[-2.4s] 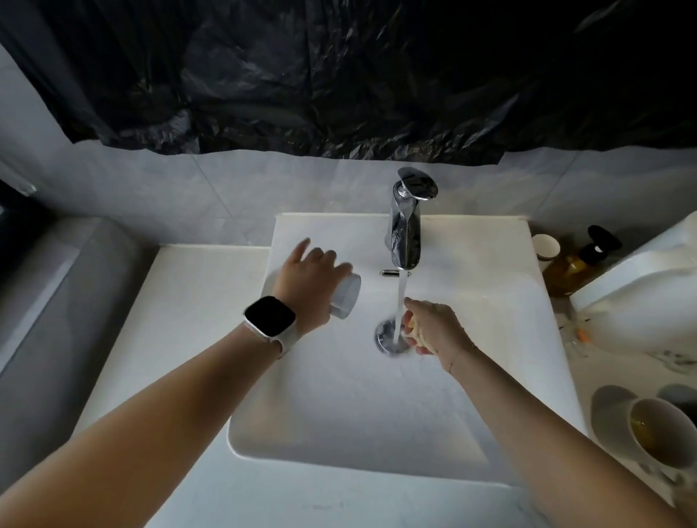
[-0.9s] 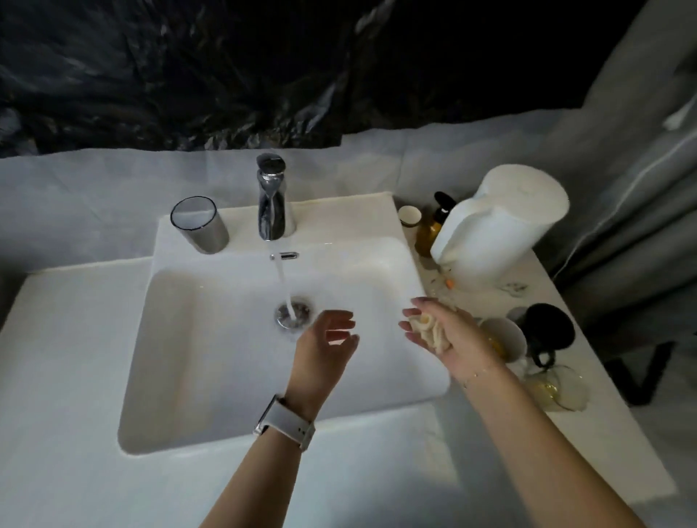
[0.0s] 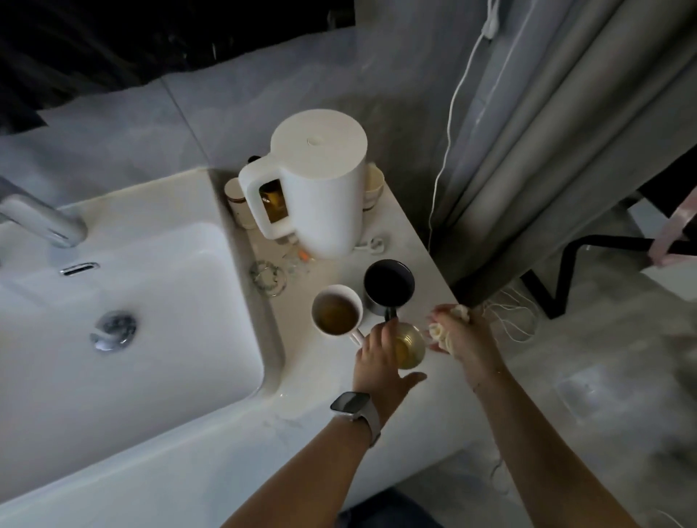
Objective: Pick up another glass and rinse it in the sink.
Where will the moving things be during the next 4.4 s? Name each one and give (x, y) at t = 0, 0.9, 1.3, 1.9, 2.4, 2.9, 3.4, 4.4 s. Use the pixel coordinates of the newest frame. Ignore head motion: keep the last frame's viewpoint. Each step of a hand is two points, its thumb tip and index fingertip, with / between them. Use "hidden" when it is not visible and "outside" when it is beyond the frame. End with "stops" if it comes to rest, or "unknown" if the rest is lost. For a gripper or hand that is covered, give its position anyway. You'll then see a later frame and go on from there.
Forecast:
clear iridescent glass: (402, 346) (129, 320) (49, 322) (87, 309) (59, 306) (49, 309) (64, 310) (78, 316)
cream dishcloth: (444, 330) (222, 316) (97, 312) (99, 285) (66, 281) (29, 293) (66, 310) (69, 313)
left hand: (427, 372)/(395, 316) (119, 328)/(96, 292) outside/(52, 302) (89, 318)/(74, 286) (65, 326)/(34, 275) outside/(40, 299) (6, 291)/(49, 295) (19, 302)/(56, 311)
right hand: (430, 315)/(430, 315) (198, 289)/(199, 292) (81, 283)/(78, 292) (90, 277)/(95, 283) (48, 301)/(66, 292) (4, 290)/(37, 286) (58, 313)/(40, 311) (78, 310)/(48, 312)

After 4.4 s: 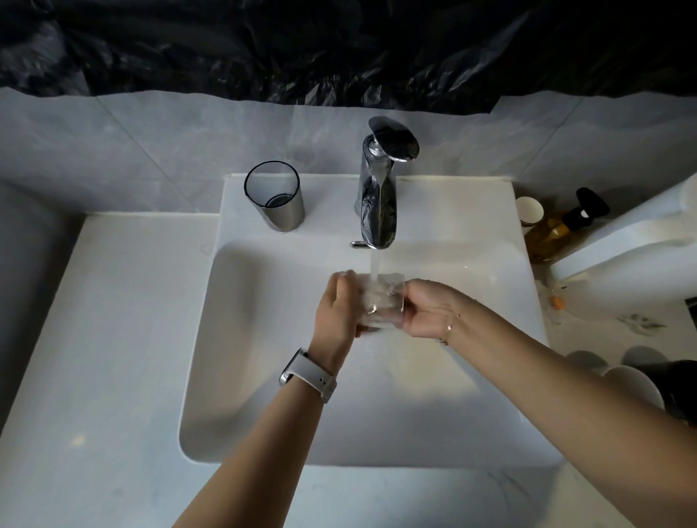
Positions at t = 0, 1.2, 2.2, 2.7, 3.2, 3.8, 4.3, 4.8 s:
clear iridescent glass: (378, 300) (368, 298) (376, 293) (368, 300) (362, 298) (348, 276) (368, 298) (365, 289)
cream dishcloth: (380, 298) (395, 303) (422, 270) (396, 279) (392, 316) (373, 311) (375, 332) (377, 323)
left hand: (351, 274)/(371, 291) (337, 265)/(355, 284) (353, 270)/(373, 291) (345, 280)/(370, 296) (347, 260)/(359, 289) (322, 253)/(336, 269) (348, 265)/(354, 274) (343, 259)/(354, 275)
right hand: (383, 296)/(367, 291) (395, 306)/(382, 299) (420, 279)/(420, 265) (394, 296)/(395, 290) (370, 296)/(363, 293) (356, 280)/(363, 294) (371, 309)/(362, 302) (372, 284)/(370, 300)

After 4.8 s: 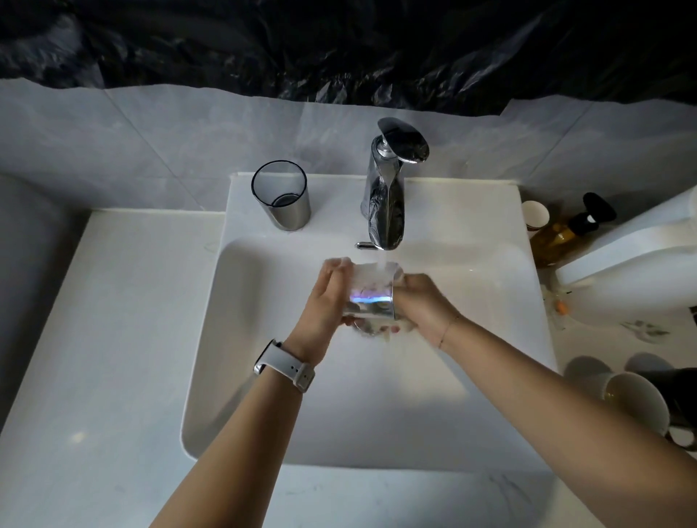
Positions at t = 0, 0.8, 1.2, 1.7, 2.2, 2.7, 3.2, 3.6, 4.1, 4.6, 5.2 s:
clear iridescent glass: (370, 291) (375, 293) (365, 285) (361, 303) (361, 306) (359, 282) (361, 297) (354, 277) (393, 277) (377, 287) (378, 305)
cream dishcloth: (381, 324) (387, 321) (382, 328) (385, 281) (390, 294) (378, 333) (387, 283) (391, 299) (462, 270) (387, 294) (377, 308)
left hand: (349, 260)/(359, 276) (358, 252)/(361, 272) (345, 262)/(348, 265) (350, 263)/(360, 300) (352, 267)/(361, 303) (336, 247)/(354, 267) (344, 252)/(368, 283) (336, 259)/(360, 275) (376, 263)/(395, 279) (354, 260)/(385, 279) (358, 268)/(368, 281)
right hand: (377, 285)/(375, 301) (377, 294)/(372, 295) (364, 312)/(359, 316) (382, 284)/(380, 278) (374, 292)/(382, 307) (369, 299)/(372, 307) (375, 282)/(382, 303) (361, 268)/(377, 280) (472, 257)/(477, 264) (384, 291)/(382, 298) (382, 300)/(357, 291)

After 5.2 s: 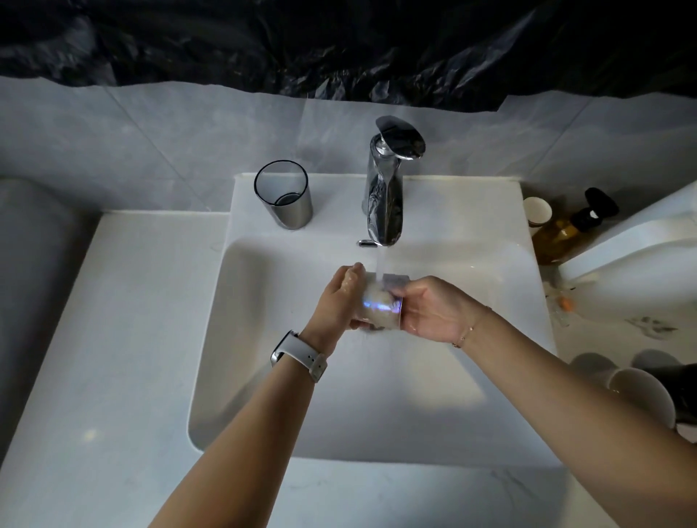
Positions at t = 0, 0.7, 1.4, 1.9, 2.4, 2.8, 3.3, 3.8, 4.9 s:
clear iridescent glass: (379, 302) (388, 291) (368, 291) (373, 296) (376, 284) (372, 295) (376, 294) (381, 302) (385, 276)
cream dishcloth: (378, 304) (414, 315) (425, 289) (403, 313) (399, 294) (381, 285) (397, 261) hidden (402, 289)
left hand: (359, 265)/(369, 278) (373, 246)/(383, 260) (345, 252)/(387, 273) (366, 258)/(383, 281) (343, 267)/(363, 280) (363, 283)/(381, 293) (355, 277)/(377, 283) (363, 267)/(367, 276) (355, 264)/(387, 277)
right hand: (382, 297)/(358, 287) (400, 271)/(385, 284) (419, 256)/(426, 283) (375, 263)/(379, 296) (364, 291)/(376, 265) (369, 280)/(376, 271) (387, 250)/(383, 249) (365, 259)/(377, 283) (403, 275)/(413, 262)

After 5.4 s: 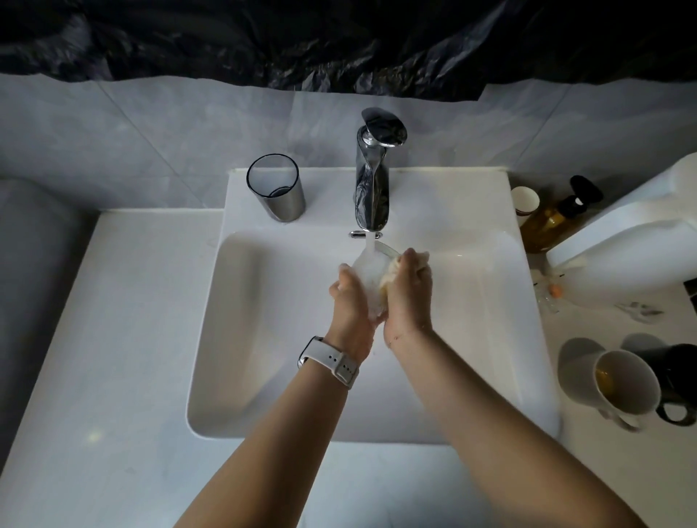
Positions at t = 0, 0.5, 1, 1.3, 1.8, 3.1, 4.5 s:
clear iridescent glass: (374, 278) (374, 268) (367, 273) (366, 271) (370, 281) (364, 289) (363, 298)
cream dishcloth: (396, 272) (377, 308) (415, 303) (411, 250) (376, 288) (401, 281) (361, 273)
left hand: (347, 264)/(362, 273) (372, 280)/(345, 240) (389, 300)/(364, 252) (383, 299)/(362, 252) (381, 308)/(366, 265) (380, 318)/(359, 269) (347, 269)/(375, 286)
right hand: (404, 247)/(392, 261) (398, 249)/(354, 265) (429, 288)/(426, 294) (411, 247)/(431, 221) (391, 285)/(380, 278) (402, 270)/(391, 258) (362, 269)/(359, 267)

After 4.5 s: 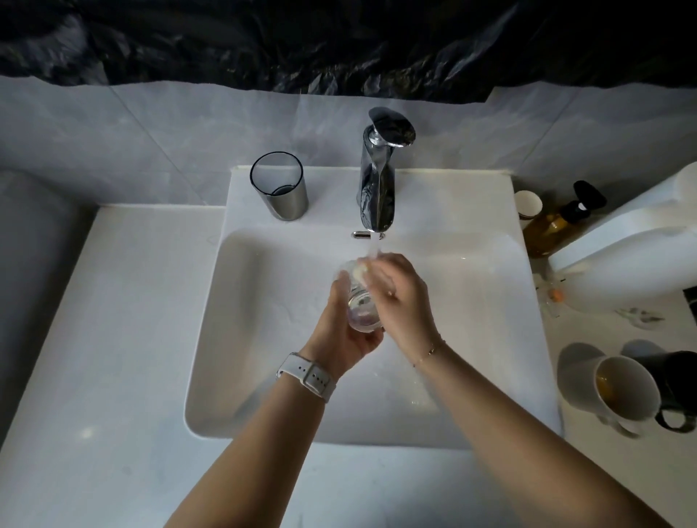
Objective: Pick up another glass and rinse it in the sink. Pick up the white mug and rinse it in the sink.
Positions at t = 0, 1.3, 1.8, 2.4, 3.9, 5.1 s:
clear iridescent glass: (365, 299) (382, 260) (279, 264) (306, 286) (332, 173) (351, 207)
cream dishcloth: (364, 274) (433, 298) (357, 272) (409, 314) (417, 312) outside
left hand: (349, 270)/(378, 288) (400, 283)/(367, 239) (320, 281)/(281, 249) (281, 291)/(307, 243) (346, 206)/(328, 209) (615, 429)/(603, 371)
right hand: (365, 271)/(362, 268) (418, 282)/(419, 270) (339, 235)/(356, 256) (394, 292)/(409, 300) (401, 281)/(414, 303) outside

